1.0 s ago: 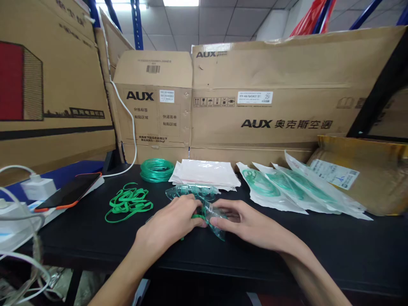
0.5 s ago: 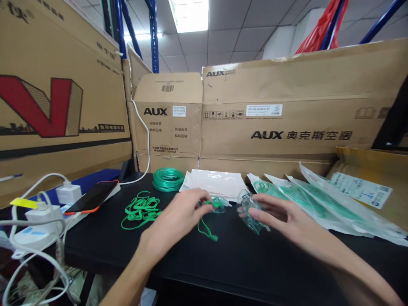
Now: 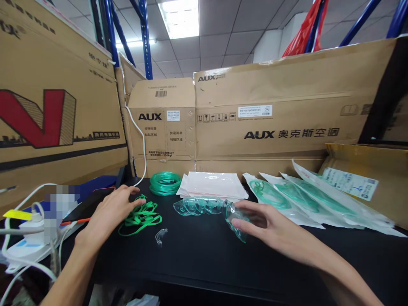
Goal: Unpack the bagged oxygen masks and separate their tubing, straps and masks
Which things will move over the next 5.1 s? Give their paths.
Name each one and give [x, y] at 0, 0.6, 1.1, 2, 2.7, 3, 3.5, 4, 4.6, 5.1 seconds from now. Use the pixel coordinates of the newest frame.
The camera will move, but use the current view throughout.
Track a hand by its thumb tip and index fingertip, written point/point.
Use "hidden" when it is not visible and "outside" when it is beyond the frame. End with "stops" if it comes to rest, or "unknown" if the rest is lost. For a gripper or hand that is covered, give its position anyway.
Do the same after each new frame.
clear green oxygen mask: [235, 220] [225, 211] [224, 208] [222, 213] [223, 214] [226, 212] [226, 212] [227, 215] [236, 222] [235, 215]
metal nose clip: hidden [219, 208] [221, 206] [220, 209] [223, 207] [225, 202] [224, 200] [225, 204] [227, 209] [221, 210]
left hand: [145, 196]/[140, 192] [218, 197]/[219, 213] [217, 196]/[221, 205] [220, 205]/[225, 202] [222, 205]/[221, 201] [227, 206]/[225, 209] [224, 204]/[225, 208] [226, 207]/[225, 211] [228, 215]/[236, 201] [227, 219]/[230, 202]
right hand: [233, 218]/[227, 205] [221, 217]/[216, 201] [222, 215]/[215, 190] [225, 209]/[216, 194] [221, 205]/[215, 191] [224, 203]/[220, 192] [223, 203]/[217, 190] [224, 204]/[216, 192] [227, 205]/[232, 209] [231, 226]/[222, 203]

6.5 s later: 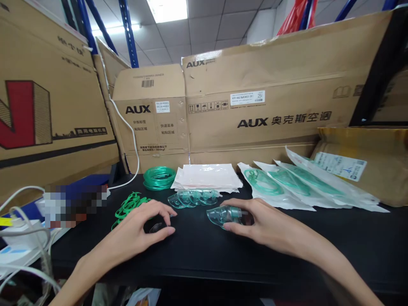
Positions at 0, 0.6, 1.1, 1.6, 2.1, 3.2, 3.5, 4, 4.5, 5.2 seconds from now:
clear green oxygen mask: [223, 216] [225, 218] [230, 176] [213, 193] [212, 196] [214, 197] [218, 198] stops
white and clear packaging bag: [328, 178] [328, 178] [328, 178] [328, 178] [328, 178] [328, 178] [328, 178] [307, 171] [255, 166] [169, 159]
left hand: [172, 226]/[168, 226] [156, 238]/[163, 215] [199, 194]/[201, 184] [200, 194]/[209, 181] [199, 194]/[215, 188] [199, 193]/[211, 190] [199, 193]/[211, 189] [195, 186]/[204, 183] [197, 179]/[203, 173] [181, 164]/[178, 166]
right hand: [227, 223]/[222, 204] [226, 225]/[221, 205] [230, 182]/[223, 171] [219, 198]/[215, 187] [214, 201]/[207, 186] [216, 194]/[207, 188] [256, 158]/[250, 159] [313, 163]/[319, 170] unknown

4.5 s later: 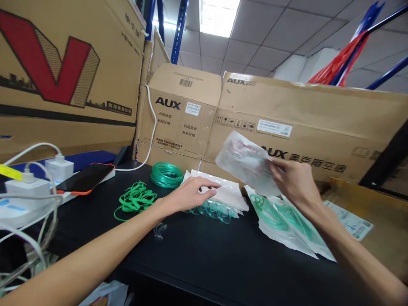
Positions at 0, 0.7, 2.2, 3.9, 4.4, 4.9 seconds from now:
white and clear packaging bag: [280, 198] [202, 164] [218, 176] [219, 190] [225, 191] [229, 192]
coiled green oxygen tubing: hidden [200, 159] [218, 170] hidden [251, 257] [235, 267]
clear green oxygen mask: hidden [192, 154] [208, 161] hidden [226, 243] [222, 240]
green elastic strap: hidden [201, 155] [212, 161] hidden [245, 269] [236, 265]
left hand: [217, 191]/[222, 186] [205, 170]/[201, 172] [211, 174]/[209, 173] [216, 189]/[212, 187] [231, 189]/[224, 183] [233, 254]/[226, 223]

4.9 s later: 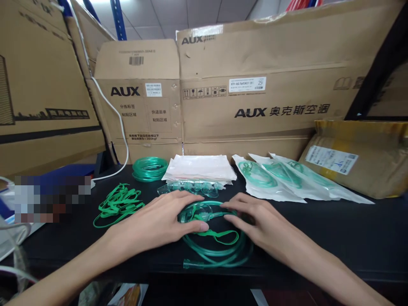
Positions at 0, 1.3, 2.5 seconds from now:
coiled green oxygen tubing: [215, 236] [207, 237] [209, 231]
clear green oxygen mask: [201, 216] [198, 211] [174, 212]
green elastic strap: [217, 235] [195, 220] [177, 226]
left hand: [207, 227]/[205, 198] [203, 201]/[200, 214] [181, 207]/[183, 209]
right hand: [226, 213]/[218, 206] [207, 210]/[206, 213] [210, 207]/[205, 211]

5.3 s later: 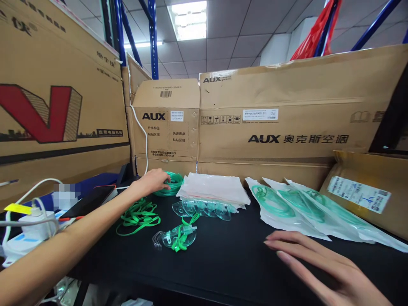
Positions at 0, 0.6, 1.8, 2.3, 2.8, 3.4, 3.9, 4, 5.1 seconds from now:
clear green oxygen mask: [179, 237] [190, 233] [282, 192] [237, 211] [239, 212] [241, 211] [269, 200] [258, 204] [240, 213]
green elastic strap: [183, 235] [185, 235] [241, 205] [229, 243] [214, 263] [228, 267] [228, 227] [228, 232] [248, 272]
left hand: [172, 187]/[170, 182] [178, 224]/[187, 224] [221, 226]/[219, 231] [233, 227]/[232, 219] [228, 225]/[224, 231] [234, 224]/[232, 218] [216, 212]/[214, 212] [220, 212]/[218, 206] [233, 219]/[228, 215]

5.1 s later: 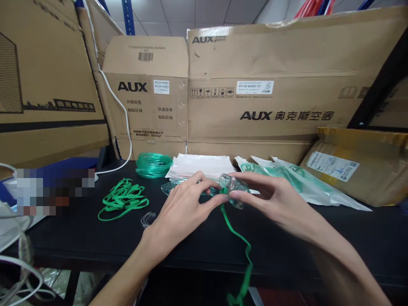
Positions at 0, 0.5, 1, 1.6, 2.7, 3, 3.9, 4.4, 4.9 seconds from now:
clear green oxygen mask: [232, 190] [247, 179] [208, 252] [252, 198] [249, 195] [245, 198] [226, 191] [221, 188] [219, 189]
green elastic strap: [241, 242] [221, 242] [194, 200] [215, 197] [144, 179] [126, 188] hidden hidden hidden
left hand: [227, 195]/[222, 191] [215, 190]/[210, 198] [193, 156]/[192, 158] [216, 181]/[211, 167] [157, 168]/[159, 168] [132, 175]/[134, 175] [213, 179]/[210, 198] [213, 177]/[218, 189] [211, 178]/[217, 190]
right hand: [231, 191]/[224, 175] [241, 177]/[240, 165] [205, 266]/[191, 239] [253, 197]/[237, 177] [247, 193]/[230, 177] [243, 197]/[226, 179] [220, 197]/[214, 177] [214, 197]/[212, 179] [218, 195]/[216, 188]

